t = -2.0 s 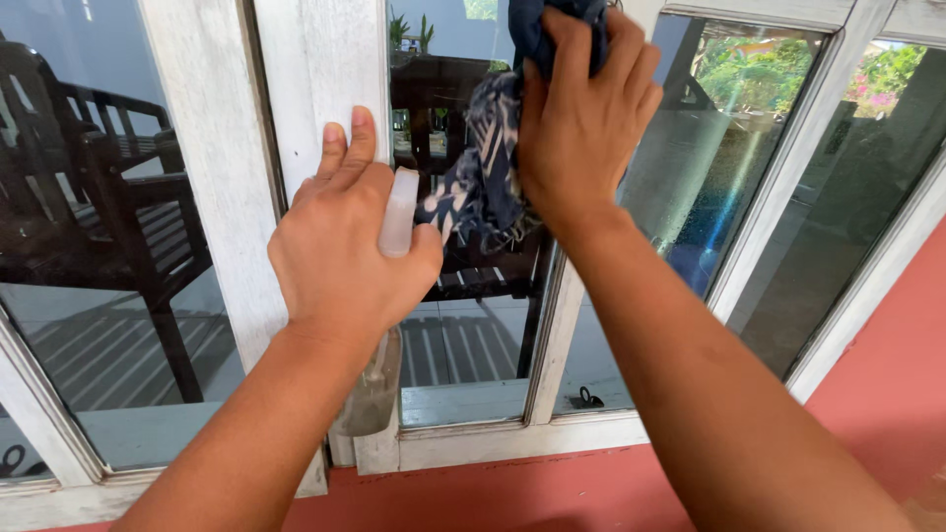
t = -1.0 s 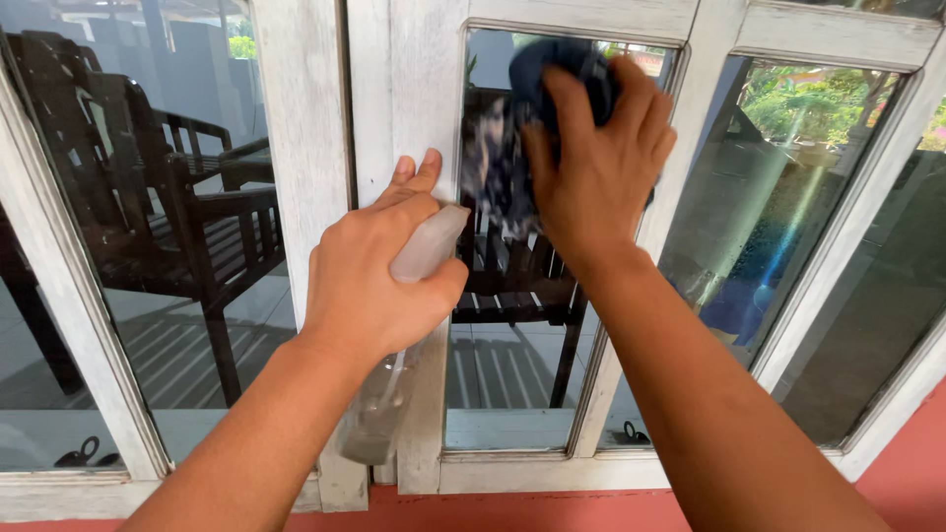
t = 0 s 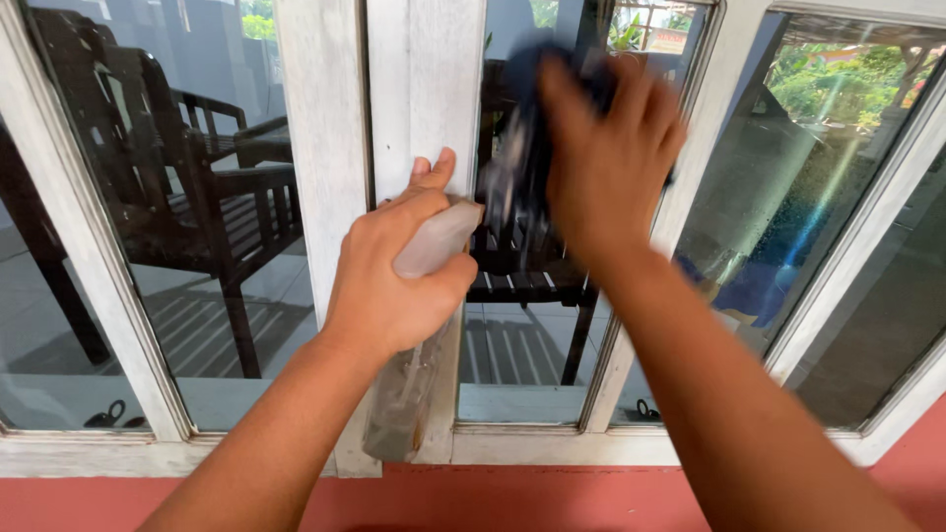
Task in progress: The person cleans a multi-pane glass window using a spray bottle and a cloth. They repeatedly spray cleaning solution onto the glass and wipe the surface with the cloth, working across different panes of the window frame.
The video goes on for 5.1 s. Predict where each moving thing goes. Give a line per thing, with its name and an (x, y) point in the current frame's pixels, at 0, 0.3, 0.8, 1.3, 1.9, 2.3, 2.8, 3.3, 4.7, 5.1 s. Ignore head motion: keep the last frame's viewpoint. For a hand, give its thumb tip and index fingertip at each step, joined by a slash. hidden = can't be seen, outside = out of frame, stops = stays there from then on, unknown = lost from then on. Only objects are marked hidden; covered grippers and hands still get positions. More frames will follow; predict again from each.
clear plastic spray bottle: (412, 340) (419, 348) (424, 350) (435, 347) (408, 447) (415, 458) (417, 467) (424, 466) (400, 412) (402, 417)
dark blue patterned cloth: (544, 130) (509, 288) (512, 283) (545, 204) (490, 349) (497, 298) (505, 306) (535, 318) (518, 387) (480, 410)
left hand: (454, 260)/(467, 225) (463, 255)/(467, 215) (466, 258)/(468, 215) (469, 271)/(454, 247) (443, 379)/(448, 345) (434, 402)/(448, 353) (438, 407)/(448, 369) (446, 407)/(443, 390) (425, 354)/(423, 322) (426, 357)/(421, 332)
right hand: (582, 139)/(550, 73) (516, 286)/(486, 253) (502, 289)/(483, 264) (542, 230)/(540, 193) (484, 362)/(470, 333) (501, 311)/(491, 287) (515, 330)/(501, 312) (544, 339)/(533, 323) (527, 387)/(512, 355) (483, 417)/(465, 393)

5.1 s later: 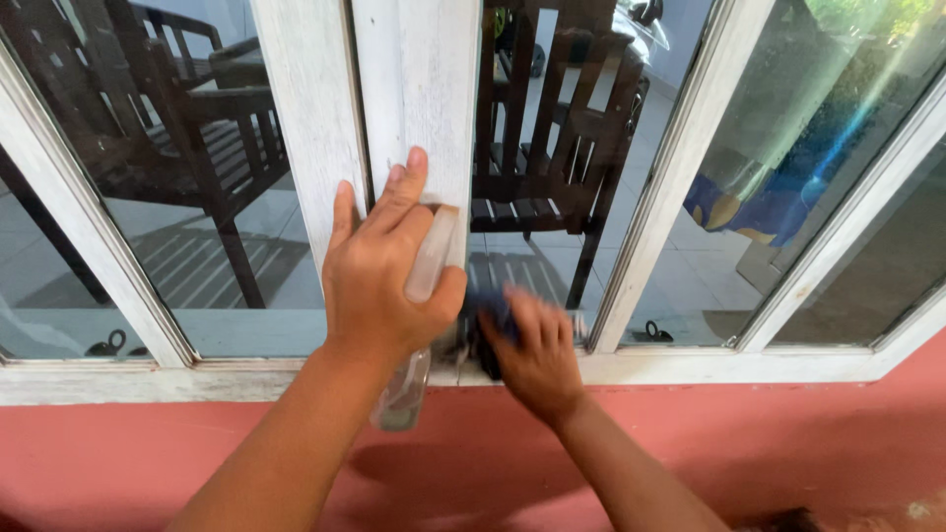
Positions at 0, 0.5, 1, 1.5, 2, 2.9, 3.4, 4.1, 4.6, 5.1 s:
clear plastic spray bottle: (415, 325) (410, 327) (411, 325) (418, 331) (420, 335) (620, 257) (641, 190) (635, 177) (643, 171) (650, 171)
dark blue patterned cloth: (495, 322) (489, 281) (508, 221) (547, 159) (529, 146) (790, 133) (753, 70) (846, 50) (800, 10) outside
left hand: (438, 263)/(432, 236) (431, 267)/(430, 238) (431, 269)/(428, 239) (441, 261)/(428, 225) (447, 262)/(436, 213) (707, 182)/(685, 142) (733, 104)/(696, 81) (743, 86)/(689, 78) (762, 70)/(708, 67) (758, 72)/(703, 71)
right hand: (498, 329)/(480, 305) (492, 288)/(476, 255) (513, 234)/(504, 196) (566, 182)/(567, 137) (534, 163)/(533, 119) (768, 138)/(825, 97) (762, 95)/(784, 46) (834, 56)/(876, 2) (807, 56)/outside (797, 32)/outside

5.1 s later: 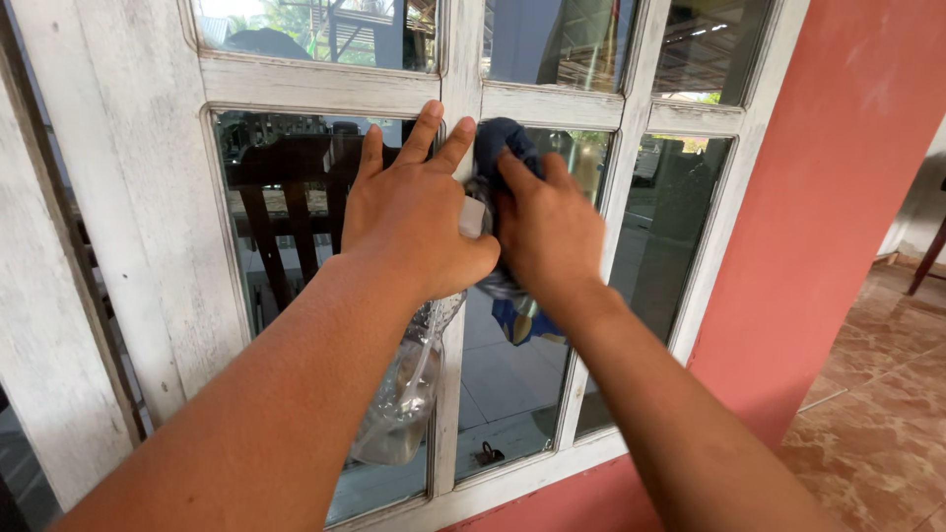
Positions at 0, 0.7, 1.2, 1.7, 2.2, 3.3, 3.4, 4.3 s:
clear plastic spray bottle: (420, 337) (419, 339) (415, 333) (421, 335) (415, 335) (408, 342) (406, 340) (395, 332)
dark blue patterned cloth: (506, 180) (553, 200) (567, 259) (565, 226) (545, 212) (491, 258) (485, 319) (479, 171)
left hand: (477, 245)/(441, 245) (472, 244)/(427, 250) (466, 238)/(427, 237) (466, 241)/(424, 252) (471, 246)/(426, 249) (469, 246)/(438, 224) (459, 244)/(441, 209) (451, 242)/(426, 213)
right hand: (507, 202)/(504, 163) (568, 191)/(570, 152) (581, 249)/(589, 209) (585, 223)/(592, 183) (562, 212)/(565, 171) (510, 274)/(489, 225) (504, 327)/(482, 281) (481, 194)/(482, 141)

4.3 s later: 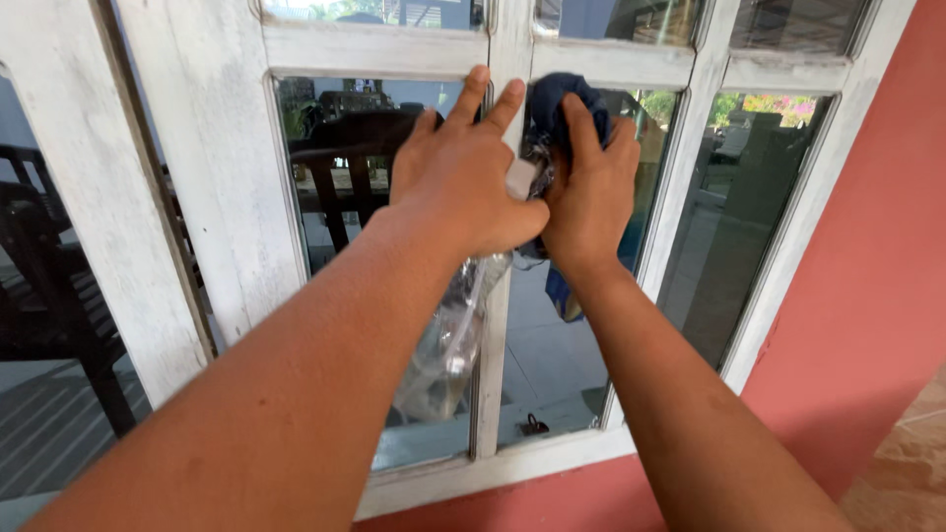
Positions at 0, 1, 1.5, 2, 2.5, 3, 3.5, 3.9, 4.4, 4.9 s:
clear plastic spray bottle: (461, 299) (452, 471) (442, 499) (441, 497) (465, 461) (450, 471) (452, 447) (479, 401) (473, 402) (473, 371)
dark blue patterned cloth: (562, 140) (512, 427) (509, 394) (518, 374) (548, 383) (565, 398) (583, 392) (601, 367) (588, 352) (546, 309)
left hand: (526, 212)/(502, 181) (495, 415)/(489, 378) (494, 434)/(478, 404) (482, 441)/(478, 407) (501, 411)/(486, 372) (488, 420)/(485, 380) (501, 395)/(499, 355) (527, 345)/(505, 326) (534, 335)/(503, 320) (534, 307)/(520, 284)
right hand: (561, 166)/(568, 108) (502, 428)/(515, 391) (513, 413)/(535, 384) (519, 395)/(531, 361) (544, 389)/(560, 356) (571, 389)/(598, 363) (581, 379)/(609, 355) (588, 353)/(607, 322) (592, 335)/(614, 302) (550, 331)/(551, 285)

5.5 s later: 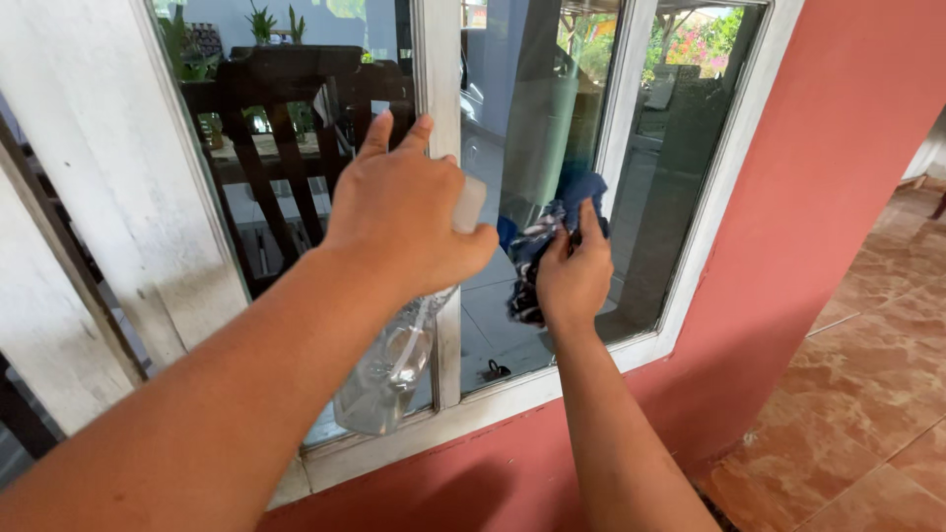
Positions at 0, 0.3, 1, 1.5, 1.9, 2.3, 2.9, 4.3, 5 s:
clear plastic spray bottle: (411, 313) (414, 314) (395, 318) (421, 331) (412, 345) (418, 349) (325, 378) (286, 396) (280, 377)
dark blue patterned cloth: (554, 244) (507, 216) (547, 199) (557, 210) (587, 228) (548, 149) (362, 171) (398, 410) (353, 309)
left hand: (478, 234)/(434, 185) (470, 241)/(464, 214) (466, 236)/(462, 217) (484, 252)/(467, 216) (485, 263)/(472, 217) (478, 269)/(470, 258) (331, 265)/(323, 214) (308, 276)/(310, 279) (288, 250)/(291, 238)
right hand: (552, 227)/(573, 190) (498, 224)/(504, 172) (559, 194)/(581, 142) (567, 202)/(596, 160) (588, 224)/(616, 175) (550, 150)/(558, 84) (380, 203)/(350, 154) (413, 431)/(382, 422) (338, 305)/(308, 285)

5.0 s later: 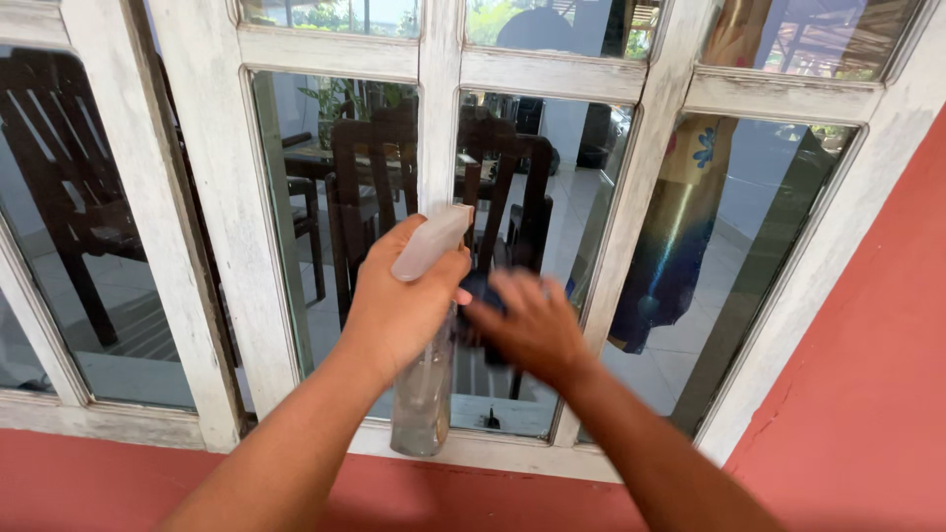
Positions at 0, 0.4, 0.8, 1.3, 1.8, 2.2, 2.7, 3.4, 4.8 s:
clear plastic spray bottle: (427, 337) (406, 330) (416, 343) (432, 400) (480, 391) (555, 381) (599, 248) (595, 243) (588, 257)
dark blue patterned cloth: (495, 307) (468, 316) (486, 187) (507, 269) (521, 376) (688, 204) (702, 195) (702, 142) (694, 135)
left hand: (463, 245)/(468, 236) (436, 248)/(433, 252) (451, 259)/(453, 255) (478, 317)/(475, 318) (524, 311)/(514, 315) (607, 292)/(592, 290) (658, 184)/(650, 155) (671, 150)/(645, 138) (654, 161)/(626, 161)
right hand: (485, 300)/(469, 275) (471, 321)/(447, 308) (484, 204)/(475, 172) (513, 274)/(496, 251) (527, 393)/(504, 364) (660, 195)/(698, 181) (673, 195)/(692, 176) (681, 144)/(700, 133) (679, 150)/(710, 129)

